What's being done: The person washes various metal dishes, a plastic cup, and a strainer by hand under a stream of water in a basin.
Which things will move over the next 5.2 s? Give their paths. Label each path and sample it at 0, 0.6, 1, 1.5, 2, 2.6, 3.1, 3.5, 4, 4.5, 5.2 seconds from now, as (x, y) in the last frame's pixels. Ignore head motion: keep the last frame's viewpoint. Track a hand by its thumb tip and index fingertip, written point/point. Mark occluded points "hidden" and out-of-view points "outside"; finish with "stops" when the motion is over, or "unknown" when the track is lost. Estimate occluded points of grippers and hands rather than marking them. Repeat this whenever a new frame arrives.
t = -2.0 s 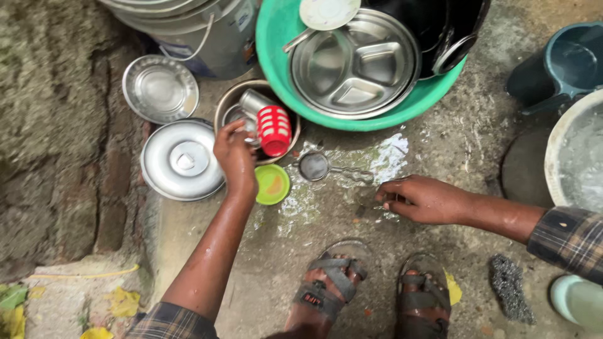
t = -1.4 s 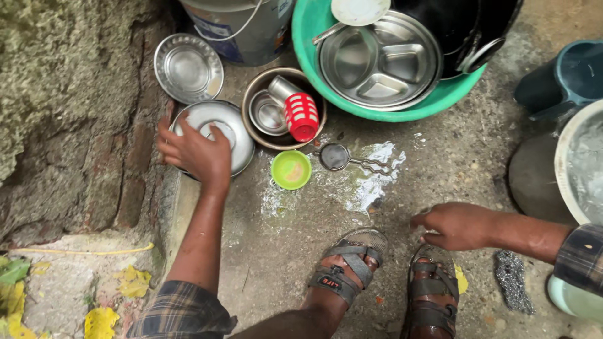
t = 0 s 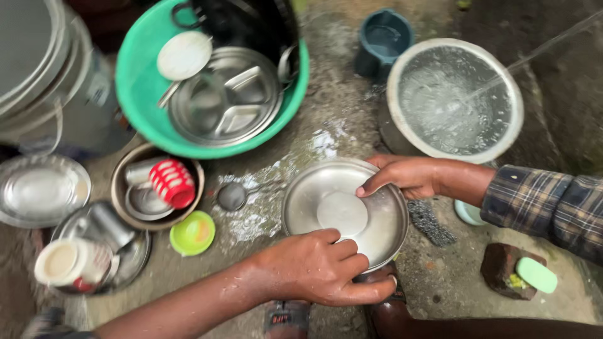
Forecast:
round steel lid: (344, 215) (438, 124) (433, 127) (432, 120) (429, 119) (441, 108) (438, 111) (447, 103) (439, 124) (441, 117) (437, 110)
left hand: (357, 278)/(385, 281) (432, 95)/(430, 53) (411, 111)/(419, 77) (422, 106)/(417, 94) (418, 99)/(416, 89) (438, 87)/(428, 74) (431, 86)/(421, 77) (432, 79)/(425, 73) (416, 113)/(412, 107) (409, 108)/(404, 96) (426, 89)/(417, 73)
right hand: (357, 186)/(347, 188) (457, 118)/(451, 109) (446, 123)/(455, 117) (430, 137)/(422, 114) (417, 122)/(424, 101) (424, 100)/(433, 106) (428, 99)/(430, 95) (415, 120)/(414, 115) (448, 121)/(451, 112) (473, 122)/(476, 114) (439, 135)/(444, 131)

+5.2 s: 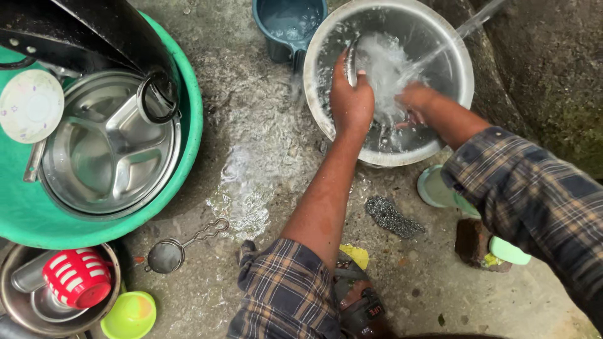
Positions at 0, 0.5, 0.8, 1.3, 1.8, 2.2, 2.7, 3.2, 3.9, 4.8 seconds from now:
round steel lid: (382, 80) (392, 97) (382, 79) (384, 77) (385, 70) (379, 67) (409, 73) (427, 173) (450, 158) (383, 73)
left hand: (361, 71)/(346, 49) (358, 98)/(353, 92) (352, 72)/(343, 50) (348, 81)/(329, 72) (369, 75)/(343, 43) (352, 75)/(321, 59) (379, 82)/(358, 47) (376, 215)/(372, 213) (372, 298)/(371, 288) outside/(268, 334)
right hand: (390, 105)/(395, 96) (439, 93)/(444, 59) (399, 79)/(400, 66) (430, 99)/(427, 106) (406, 81)/(405, 65) (413, 92)/(411, 92) (445, 91)/(435, 74) (481, 175)/(471, 145) (506, 163)/(514, 148) (429, 81)/(418, 58)

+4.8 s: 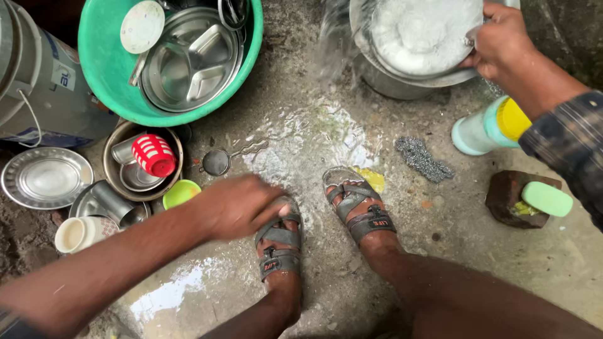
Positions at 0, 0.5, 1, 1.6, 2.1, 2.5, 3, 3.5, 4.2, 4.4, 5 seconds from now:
round steel lid: (424, 28) (334, 152) (271, 229) (299, 142) (321, 154) (280, 143) (221, 80) (217, 71) (182, 53) stops
small steel plate with fluted rim: (47, 177) (47, 177) (47, 177) (47, 177) (47, 177) (47, 177) (47, 177) (47, 177) (52, 177) (50, 181) (28, 156)
left hand: (286, 210)/(283, 200) (267, 251)/(275, 246) (282, 283)/(286, 278) (215, 262)/(219, 240) (259, 274)/(264, 241) (227, 211)/(229, 177) (162, 134)/(157, 115) (117, 161)/(106, 138) (69, 192)/(56, 197) (50, 202)/(43, 200) outside
right hand: (467, 34)/(458, 12) (363, 148)/(348, 117) (294, 218)/(255, 218) (315, 169)/(263, 142) (331, 129)/(318, 126) (247, 102)/(282, 116) (231, 92)/(212, 70) (226, 79)/(205, 63) (192, 130)/(174, 124) (205, 127)/(190, 118) (314, 122)/(309, 116)

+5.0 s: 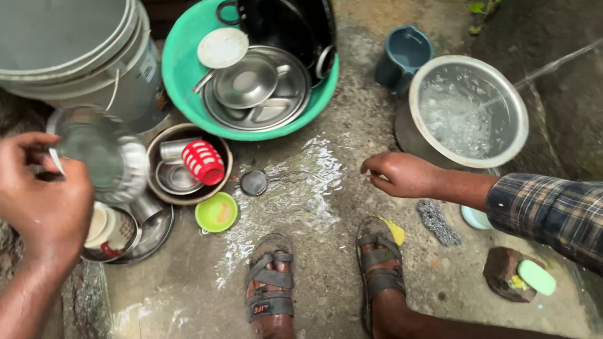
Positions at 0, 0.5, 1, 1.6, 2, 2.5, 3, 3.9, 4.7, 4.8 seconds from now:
small steel plate with fluted rim: (98, 153) (433, 158) (466, 121) (449, 130) (444, 130) (450, 126) (454, 121) (449, 123) (457, 126) (455, 125)
left hand: (62, 171)/(57, 155) (414, 111)/(437, 79) (445, 106)/(446, 82) (426, 118)/(423, 114) (422, 122)/(419, 125) (434, 111)/(428, 108) (438, 102)/(433, 107) (434, 102)/(427, 107) (439, 106)/(432, 110) (441, 105)/(432, 109)
right hand: (371, 180)/(364, 173) (436, 140)/(430, 148) (488, 94)/(481, 97) (429, 139)/(436, 121) (433, 153)/(434, 143) (437, 134)/(443, 134) (442, 119)/(444, 105) (438, 141)/(439, 141) (443, 132)/(447, 122) (443, 140)/(450, 140)

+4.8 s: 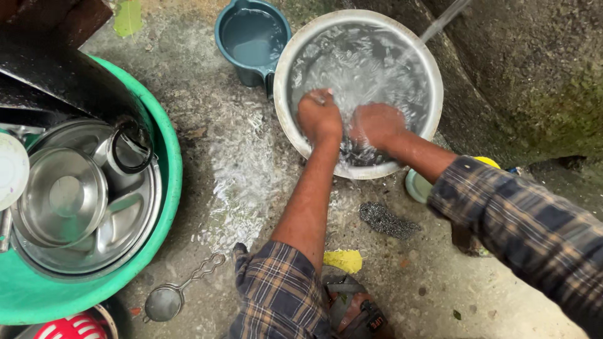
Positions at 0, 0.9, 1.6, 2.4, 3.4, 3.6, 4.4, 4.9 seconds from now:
small steel plate with fluted rim: (356, 104) (365, 113) (358, 92) (360, 87) (358, 98) (357, 75) (358, 113) (352, 118)
left hand: (329, 91)/(322, 95) (330, 114)/(321, 102) (336, 88)/(327, 82) (342, 78)/(330, 87) (327, 94)/(311, 80) (326, 95)/(313, 86) (340, 90)/(333, 75) (328, 100)/(298, 83)
right hand: (350, 125)/(359, 116) (397, 116)/(401, 94) (371, 116)/(375, 118) (369, 98)/(365, 90) (385, 112)/(386, 103) (384, 85)/(387, 69) (383, 120)/(378, 100) (382, 115)/(371, 104)

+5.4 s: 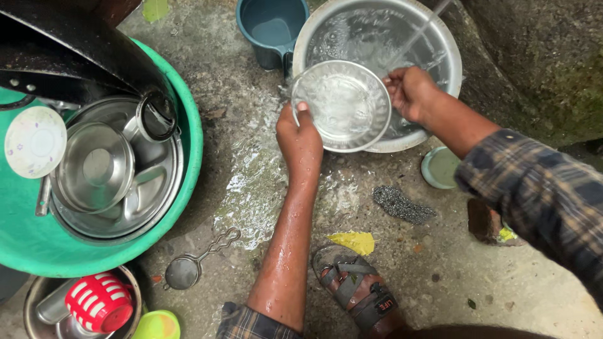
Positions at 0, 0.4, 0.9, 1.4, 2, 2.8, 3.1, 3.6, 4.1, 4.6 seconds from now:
small steel plate with fluted rim: (341, 105) (344, 103) (329, 100) (344, 111) (344, 113) hidden hidden (374, 99) (363, 97) (356, 100)
left hand: (302, 105)/(306, 96) (294, 110)/(300, 103) (298, 110)/(288, 90) (310, 112)/(304, 98) (304, 110)/(303, 98) (358, 96)/(342, 73) (358, 79)/(339, 60) (346, 76)/(331, 70) (339, 87)/(344, 88) (328, 75)/(337, 82)
right hand: (394, 70)/(384, 75) (398, 55)/(391, 64) (406, 78)/(393, 83) (315, 114)/(310, 114) (328, 131)/(319, 105) (347, 122)/(351, 116) (341, 103)/(347, 102) (405, 69)/(392, 68) (342, 104)/(347, 72) (345, 88)/(331, 69)

